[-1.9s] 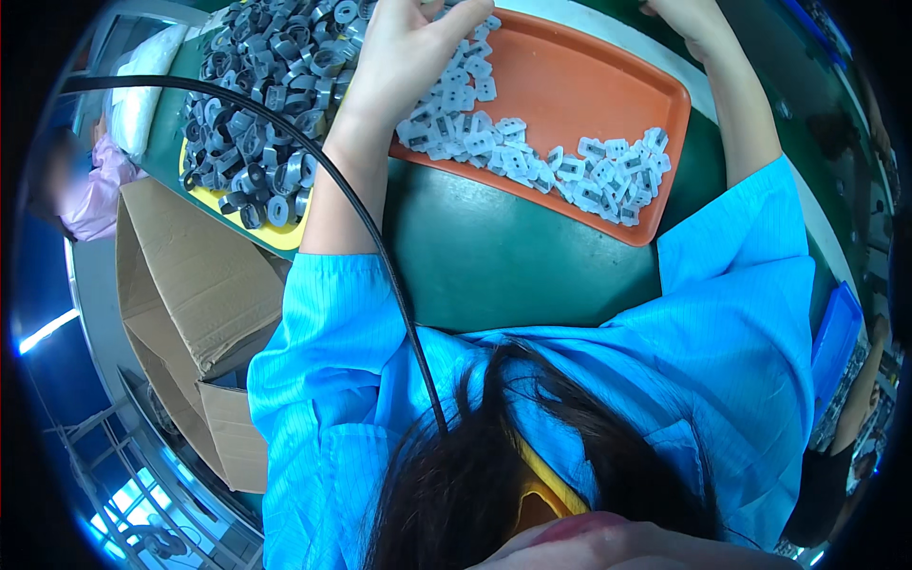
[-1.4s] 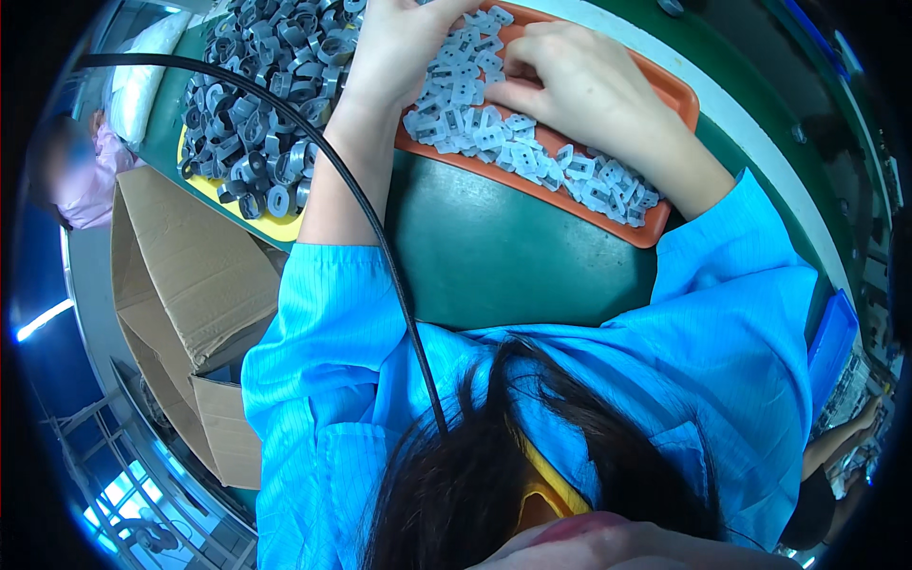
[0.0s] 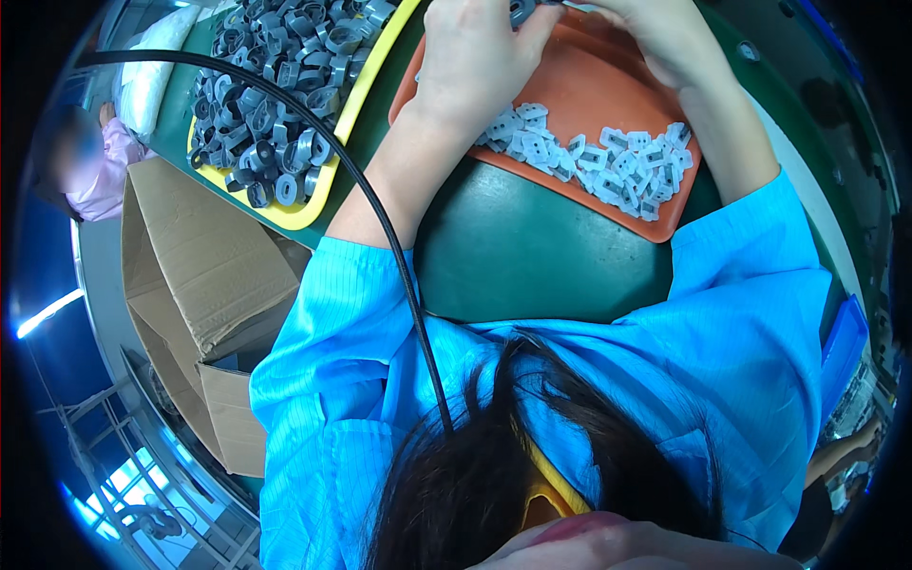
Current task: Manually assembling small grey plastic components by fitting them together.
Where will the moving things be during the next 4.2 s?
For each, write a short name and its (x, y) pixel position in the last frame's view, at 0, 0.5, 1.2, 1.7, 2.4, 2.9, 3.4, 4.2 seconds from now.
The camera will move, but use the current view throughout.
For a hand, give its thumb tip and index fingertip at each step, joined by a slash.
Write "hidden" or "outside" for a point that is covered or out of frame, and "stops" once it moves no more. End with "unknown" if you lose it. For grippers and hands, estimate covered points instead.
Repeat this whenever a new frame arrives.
grey round plastic housing: (549, 3) (576, 33) (730, 73) (828, 135) stops
grey round plastic housing: (520, 10) (519, 28) hidden hidden outside (553, 22) outside (761, 61)
left hand: (544, 10)/outside (567, 52)/outside outside (521, 1)/outside (551, 15)/outside (554, 50)/(574, 6) outside outside
right hand: outside (580, 42)/(569, 24) outside (537, 100)/(521, 94) outside (567, 30)/(559, 23) outside (498, 44)/(503, 37)

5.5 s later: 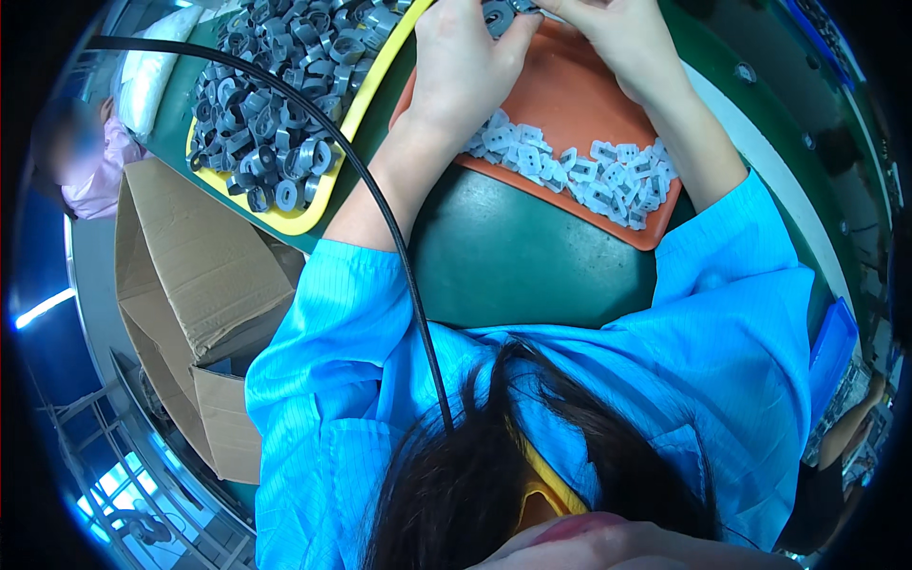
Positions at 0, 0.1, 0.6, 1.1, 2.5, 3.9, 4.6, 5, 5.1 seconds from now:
grey round plastic housing: (523, 4) (530, 4) (546, 21) (548, 19) hidden hidden hidden hidden hidden
grey round plastic housing: (497, 17) (500, 17) (504, 24) (509, 22) (541, 26) (567, 48) (556, 22) (657, 3) (659, 2)
left hand: (523, 15)/outside (535, 18)/outside (546, 43)/(549, 3) (524, 37)/outside (541, 34)/outside (566, 69)/(594, 27) (552, 40)/outside outside outside
right hand: outside outside (556, 12)/(552, 10) (561, 13)/(558, 7) (562, 14)/(570, 10) (579, 48)/(565, 40) (554, 16)/(542, 4) (659, 0)/outside outside

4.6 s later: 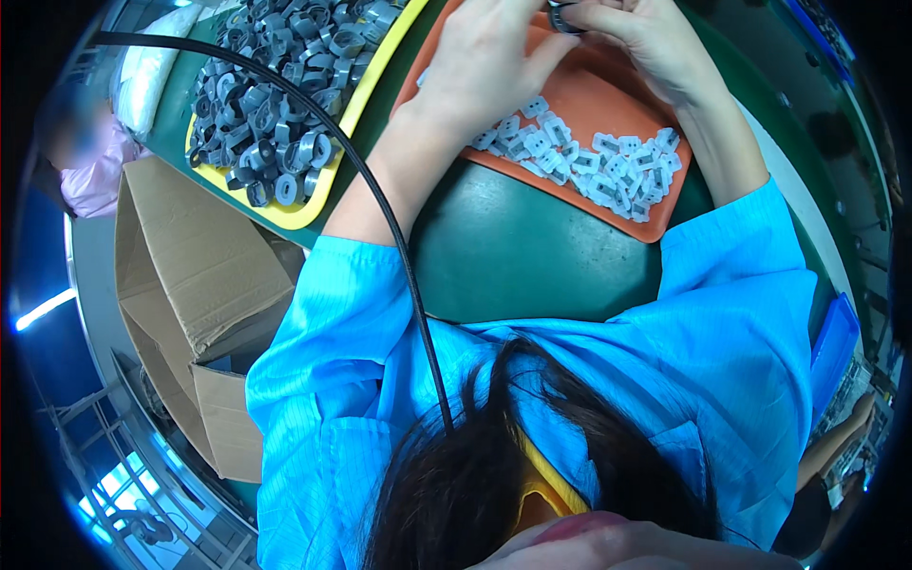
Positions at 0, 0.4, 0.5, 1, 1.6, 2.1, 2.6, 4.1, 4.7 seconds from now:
grey round plastic housing: (564, 16) (662, 1) (664, 0) outside hidden hidden hidden hidden hidden
grey round plastic housing: hidden hidden hidden hidden (537, 15) (541, 10) (569, 34) (728, 40) (728, 40)
grey round plastic housing: hidden hidden hidden hidden (511, 23) (517, 23) (532, 24) (543, 19) (554, 27)
left hand: (559, 34)/outside outside outside outside (526, 21)/outside (540, 21)/outside (535, 41)/(534, 3) (540, 35)/outside (554, 46)/(555, 11)
right hand: (560, 11)/outside outside outside (493, 86)/(503, 74) (540, 4)/(545, 10) (542, 5)/outside (561, 42)/(556, 31) (539, 10)/(544, 15) (549, 23)/(546, 22)

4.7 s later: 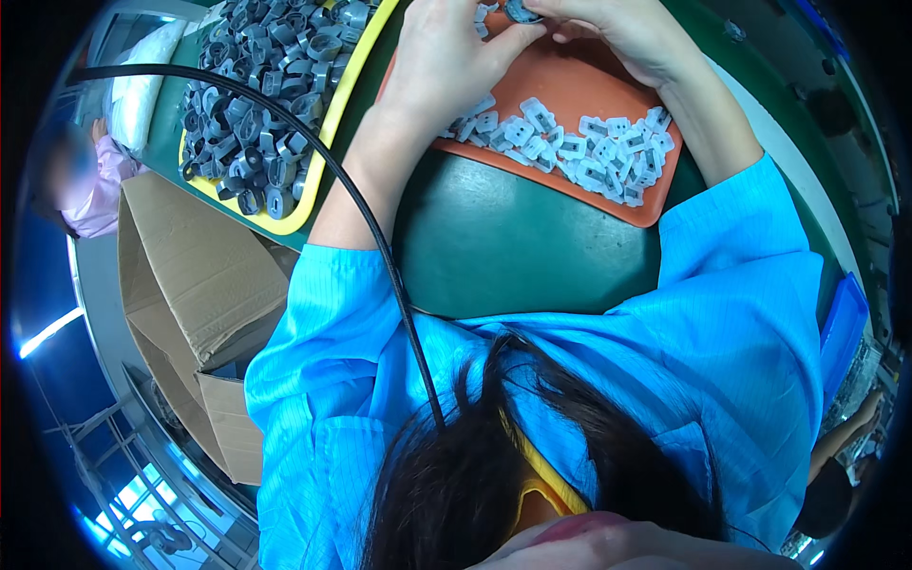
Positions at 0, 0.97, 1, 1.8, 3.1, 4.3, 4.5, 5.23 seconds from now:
grey round plastic housing: (522, 10) outside outside (694, 4) (694, 4) hidden hidden hidden
grey round plastic housing: hidden hidden hidden hidden outside (549, 6) outside (693, 7)
grey round plastic housing: hidden hidden hidden hidden (468, 15) (498, 2) (499, 6) hidden
left hand: (530, 31)/outside (334, 59)/(314, 31) (334, 53)/(318, 23) outside (519, 20)/outside (520, 18)/outside (527, 20)/outside (517, 3)/outside
right hand: (523, 8)/(521, 8) outside outside (479, 99)/(486, 89) outside (549, 18)/(550, 7) outside (558, 119)/(543, 105)

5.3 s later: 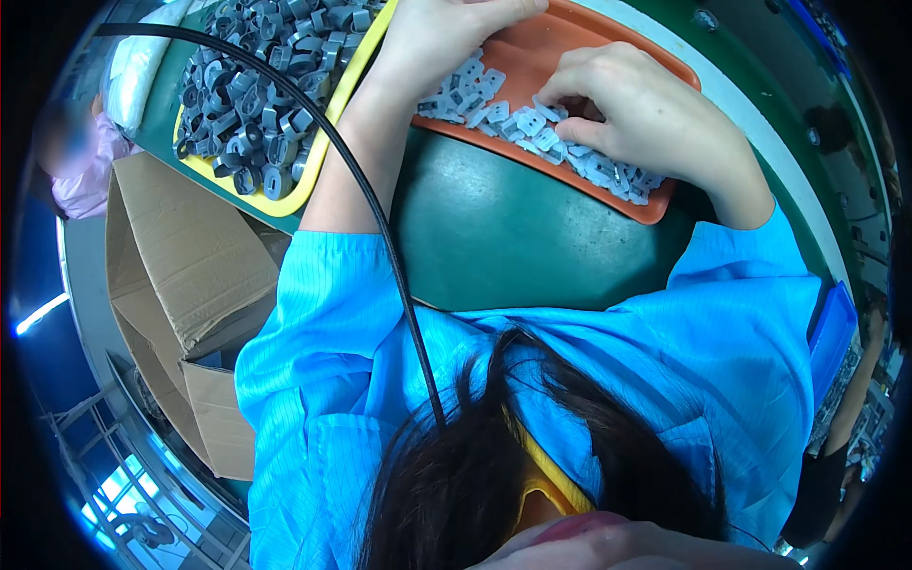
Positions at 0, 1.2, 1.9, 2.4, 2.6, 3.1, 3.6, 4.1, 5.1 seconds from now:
grey round plastic housing: hidden (555, 23) outside (701, 8) (723, 22) stops
grey round plastic housing: hidden hidden hidden hidden hidden outside (541, 4) (548, 1) (565, 52)
left hand: (530, 4)/outside (558, 40)/(557, 1) outside outside outside (521, 25)/outside (547, 21)/outside (551, 22)/outside (564, 73)/(577, 32)
right hand: (563, 115)/(550, 100) (576, 24)/(571, 23) outside (610, 3)/outside (559, 98)/(551, 83) (542, 114)/(532, 96) (560, 3)/(558, 5) outside (567, 56)/(557, 47)

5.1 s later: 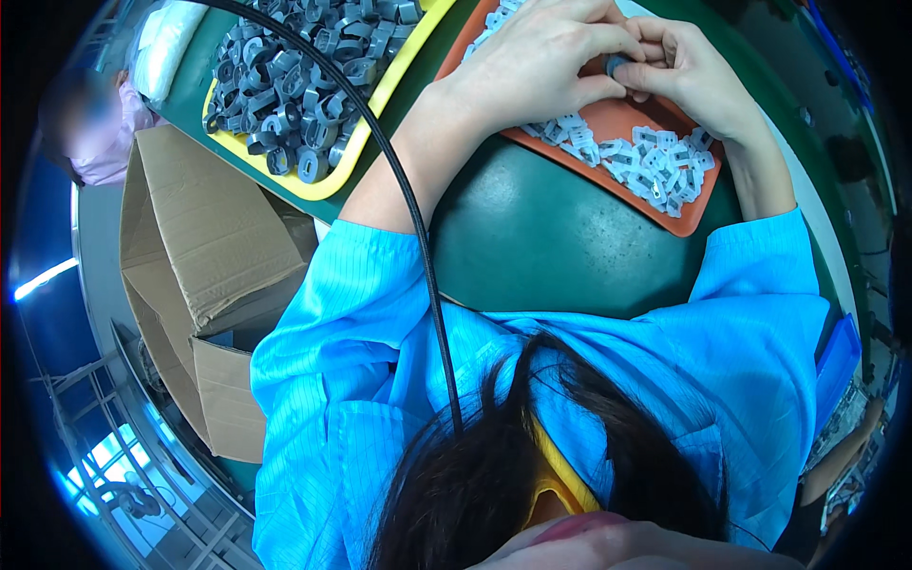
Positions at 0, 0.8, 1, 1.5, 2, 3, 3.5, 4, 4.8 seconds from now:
grey round plastic housing: (617, 66) (734, 42) (734, 42) (734, 42) (734, 42) (734, 42) (734, 42) (734, 42) hidden
grey round plastic housing: hidden hidden hidden (594, 15) (610, 17) hidden hidden (738, 49) (738, 49)
grey round plastic housing: hidden hidden hidden (559, 21) (575, 24) hidden hidden (581, 17) (604, 37)
left hand: (613, 85)/(629, 47) outside outside (573, 25)/outside (586, 29)/outside (574, 16)/outside (554, 17)/outside (586, 30)/(572, 3) (605, 55)/(600, 15)
right hand: (616, 69)/(605, 59) (561, 73)/(550, 60) (555, 93)/(542, 75) (597, 6)/(601, 11) (603, 13)/(596, 3) (682, 12)/(685, 7) (571, 119)/(550, 101) (588, 15)/(592, 19) (613, 37)/(602, 34)

